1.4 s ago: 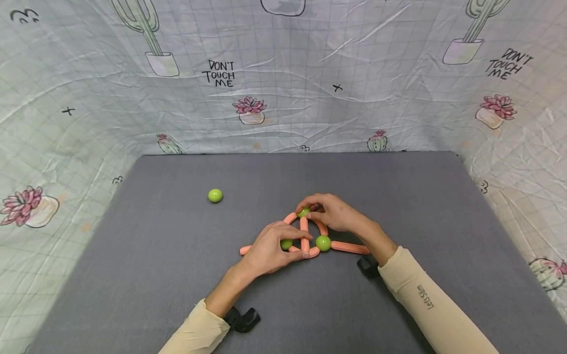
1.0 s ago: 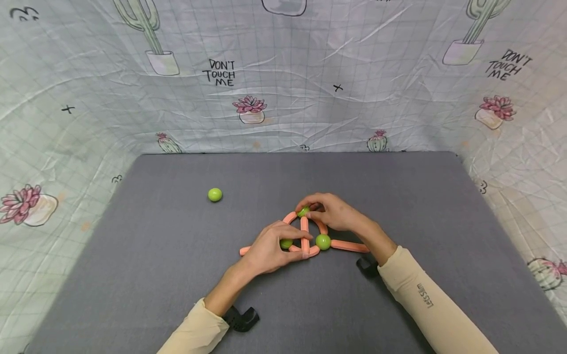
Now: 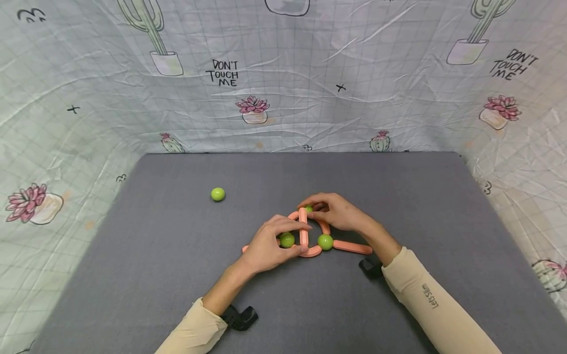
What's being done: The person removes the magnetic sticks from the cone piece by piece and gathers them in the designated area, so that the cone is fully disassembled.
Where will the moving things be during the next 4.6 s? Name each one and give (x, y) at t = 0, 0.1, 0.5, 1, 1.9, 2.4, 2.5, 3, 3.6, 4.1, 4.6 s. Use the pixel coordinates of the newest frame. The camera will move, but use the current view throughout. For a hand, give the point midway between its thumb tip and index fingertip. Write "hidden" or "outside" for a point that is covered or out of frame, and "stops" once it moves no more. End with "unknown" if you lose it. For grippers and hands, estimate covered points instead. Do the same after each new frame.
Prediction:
straight orange magnetic stick: (304, 228) (302, 228) (292, 221) (278, 211) (266, 212) (255, 212) (253, 211) (246, 213) (234, 212) (227, 212) (221, 213)
left hand: (307, 241) (306, 241) (298, 233) (280, 219) (259, 218) (247, 215) (244, 215) (237, 215) (224, 215) (218, 215) (211, 214)

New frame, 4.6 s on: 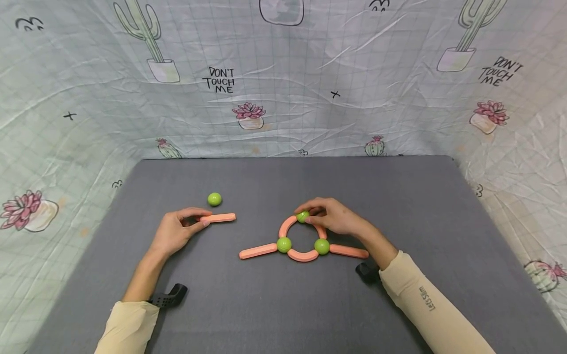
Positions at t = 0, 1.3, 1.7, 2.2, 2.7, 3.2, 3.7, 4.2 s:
left hand: (207, 219) (204, 216) (204, 215) (205, 212) (216, 214) (242, 233) (255, 242) (260, 247)
right hand: (299, 218) (299, 217) (299, 217) (301, 212) (306, 208) (300, 217) (296, 223) (289, 235)

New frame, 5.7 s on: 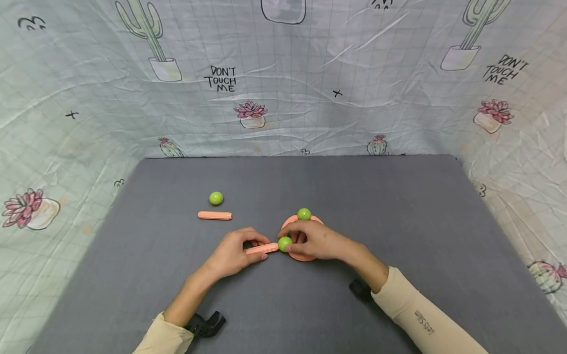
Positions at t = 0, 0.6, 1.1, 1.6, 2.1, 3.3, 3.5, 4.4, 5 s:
straight orange magnetic stick: (260, 249) (261, 248) (261, 248) (261, 248) (260, 248) (248, 238) (243, 237) (221, 231) (213, 230)
left hand: (267, 252) (267, 251) (268, 250) (268, 250) (267, 250) (254, 239) (247, 238) (224, 230) (214, 230)

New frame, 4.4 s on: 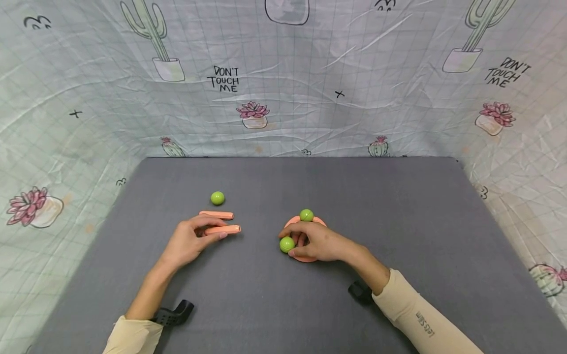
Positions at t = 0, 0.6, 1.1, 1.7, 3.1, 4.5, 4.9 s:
left hand: (225, 230) (215, 229) (213, 232) (213, 232) (247, 230) (293, 248) (301, 248)
right hand: (284, 247) (283, 247) (283, 247) (285, 248) (303, 230) (329, 236) (335, 242)

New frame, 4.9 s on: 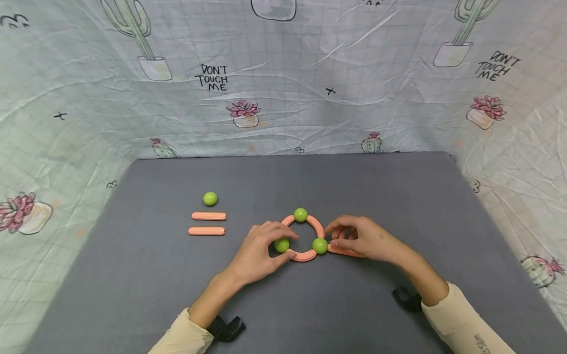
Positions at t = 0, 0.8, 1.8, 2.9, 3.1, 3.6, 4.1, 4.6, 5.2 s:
straight orange magnetic stick: (346, 251) (346, 251) (346, 250) (352, 239) (357, 234) (370, 219) (373, 210) (378, 205) (382, 200)
left hand: (295, 248) (306, 244) (322, 249) stops
right hand: (328, 240) (340, 251) (343, 252) (351, 239) (356, 236) (369, 221) (372, 211) (376, 205) (380, 200)

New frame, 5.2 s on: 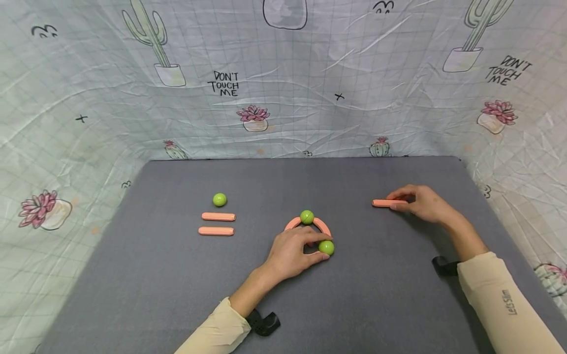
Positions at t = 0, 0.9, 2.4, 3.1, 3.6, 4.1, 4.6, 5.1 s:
green magnetic ball: (307, 217) (307, 217) (321, 216) (324, 217) stops
green magnetic ball: (326, 248) (326, 247) (316, 250) (312, 249) (311, 249) (307, 251) (300, 255) (290, 257)
curved orange magnetic stick: (292, 223) (292, 223) (303, 214) (306, 212) stops
curved orange magnetic stick: (322, 226) (322, 226) (328, 234) (327, 239) (327, 240) (328, 242) (332, 241) (337, 239)
curved orange magnetic stick: hidden hidden (300, 248) (298, 246) (297, 246) (294, 246) (288, 249) hidden
left hand: (328, 250) (328, 250) (314, 251) (314, 253) (313, 253) (310, 255) (304, 257) (298, 258)
right hand: (387, 203) (390, 199) (346, 225) (323, 244) (321, 248) (323, 251) (325, 251) (330, 248)

